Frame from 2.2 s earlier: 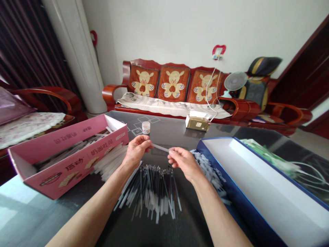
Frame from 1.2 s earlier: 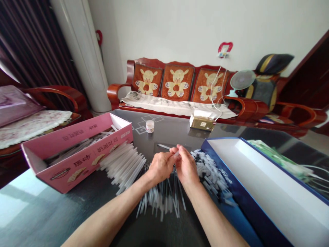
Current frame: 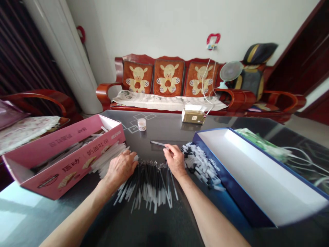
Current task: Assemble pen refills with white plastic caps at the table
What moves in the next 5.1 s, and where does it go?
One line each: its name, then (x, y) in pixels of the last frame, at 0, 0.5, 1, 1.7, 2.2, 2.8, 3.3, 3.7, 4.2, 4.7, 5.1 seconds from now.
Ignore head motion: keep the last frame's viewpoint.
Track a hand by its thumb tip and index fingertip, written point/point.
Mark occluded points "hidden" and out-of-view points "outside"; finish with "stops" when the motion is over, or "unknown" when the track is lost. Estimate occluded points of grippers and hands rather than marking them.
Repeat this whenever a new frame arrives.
translucent white pen barrel (second): (161, 144) (161, 144) (161, 144) (170, 140) (163, 138) (157, 147) stops
left hand: (136, 160)/(136, 156) (136, 162)/(136, 160) (134, 162)/(136, 163) (153, 155)/(154, 155) (166, 136)/(165, 133) (171, 149)/(169, 146) stops
right hand: (165, 150)/(165, 146) (187, 149)/(186, 147) (181, 148)/(180, 146) (175, 152)/(173, 151) (169, 153)/(168, 151) (176, 148)/(173, 147) (175, 147)/(173, 145) (174, 146)/(172, 146) stops

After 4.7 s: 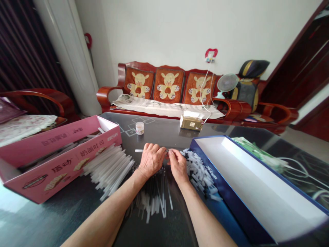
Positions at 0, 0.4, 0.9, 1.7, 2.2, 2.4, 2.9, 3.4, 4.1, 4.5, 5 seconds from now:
translucent white pen barrel (second): (151, 151) (151, 151) (150, 151) (150, 151) (150, 151) (150, 151) (152, 152) (148, 149) (156, 143) (171, 148) (167, 154)
left hand: (165, 153)/(165, 151) (166, 153)/(165, 151) (165, 153)/(164, 151) (165, 153)/(164, 151) (164, 153)/(163, 151) (164, 153)/(164, 152) (167, 155)/(167, 152) (164, 154)/(164, 152) (156, 143)/(156, 142) (163, 147)/(162, 146) (170, 156)/(167, 156)
right hand: (170, 152)/(168, 151) (170, 151)/(168, 152) (169, 152)/(168, 150) (170, 151)/(168, 151) (180, 153)/(178, 150) (188, 155)/(186, 153) (172, 155)/(168, 154) (171, 155)/(167, 153) (176, 170)/(175, 174) (183, 146)/(184, 149) (177, 148)/(178, 145)

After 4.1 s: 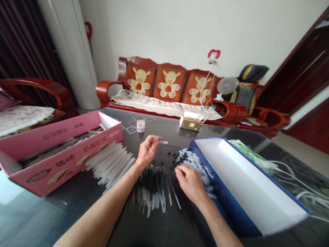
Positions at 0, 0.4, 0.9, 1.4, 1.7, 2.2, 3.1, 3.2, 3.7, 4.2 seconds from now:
translucent white pen barrel (second): (158, 142) (172, 148) (168, 153) (170, 158) (172, 159) (170, 155) (156, 147) (157, 148) (150, 148) (125, 163)
left hand: (158, 142)/(158, 141) (165, 146)/(164, 145) (171, 155)/(168, 155) (173, 159)/(170, 157) (175, 159)/(172, 160) (174, 152)/(174, 160) (161, 143)/(162, 144) (161, 144)/(161, 142) (152, 146)/(153, 144) (127, 158)/(128, 158)
right hand: (176, 169)/(175, 173) (184, 146)/(185, 150) (178, 148)/(179, 145) (178, 149)/(176, 149) (180, 149)/(178, 149) (194, 144)/(191, 143) (186, 160)/(185, 158) (186, 161)/(185, 161) (161, 162)/(157, 160) (160, 165)/(157, 163)

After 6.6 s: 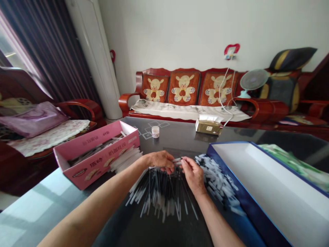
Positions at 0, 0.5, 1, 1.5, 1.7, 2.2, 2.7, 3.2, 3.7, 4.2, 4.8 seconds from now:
translucent white pen barrel (third): (174, 161) (180, 151) (176, 149) (173, 152) (168, 158) stops
translucent white pen barrel (fourth): (170, 163) (168, 157) (162, 159) stops
left hand: (174, 168)/(175, 169) (172, 160)/(175, 160) (176, 155)/(178, 153) (179, 152)/(181, 148) (181, 159)/(181, 157) (181, 158)/(178, 159) stops
right hand: (183, 161)/(182, 158) (195, 155)/(194, 156) (187, 157)/(189, 157) (188, 156)/(185, 154) (188, 155)/(187, 155) (185, 156)/(185, 156) (185, 157)/(183, 156) (185, 157)/(183, 155) (186, 156)/(184, 156) stops

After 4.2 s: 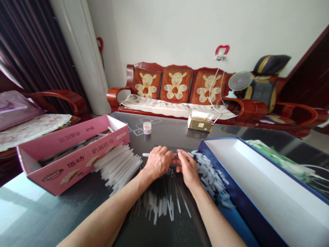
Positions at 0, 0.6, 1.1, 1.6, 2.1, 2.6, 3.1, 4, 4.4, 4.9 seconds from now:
translucent white pen barrel (third): (158, 155) (158, 155) (158, 156) (157, 156) (158, 154) (153, 153) (151, 150) (162, 146) (178, 149) (176, 161)
left hand: (173, 156)/(171, 157) (172, 156)/(170, 157) (172, 156)/(169, 156) (171, 156)/(172, 155) (171, 157)/(173, 154) (172, 156)/(169, 157) (169, 153)/(170, 148) (169, 149)/(173, 145) (169, 144)/(168, 144) (182, 163)/(176, 165)
right hand: (179, 152)/(177, 151) (181, 151)/(176, 153) (178, 154)/(175, 153) (197, 158)/(195, 155) (178, 158)/(175, 154) (180, 157)/(178, 151) (185, 157)/(182, 158) (181, 171)/(177, 170) (194, 150)/(192, 153) (188, 153)/(188, 152)

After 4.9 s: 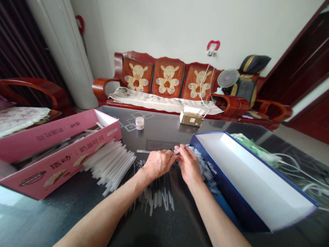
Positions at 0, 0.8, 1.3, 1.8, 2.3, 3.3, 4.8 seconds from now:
translucent white pen barrel (third): (170, 156) (174, 158) (174, 161) (168, 154) (167, 155) (125, 158) hidden
left hand: (176, 157)/(170, 159) (179, 158)/(175, 164) (181, 160)/(179, 168) (172, 151)/(173, 152) (173, 153)/(172, 154) (130, 153)/(133, 149) (160, 149)/(159, 150)
right hand: (181, 148)/(182, 146) (182, 148)/(179, 150) (196, 140)/(194, 139) (203, 161)/(200, 159) (199, 161)/(198, 161) (170, 161)/(165, 158) (171, 159)/(167, 159)

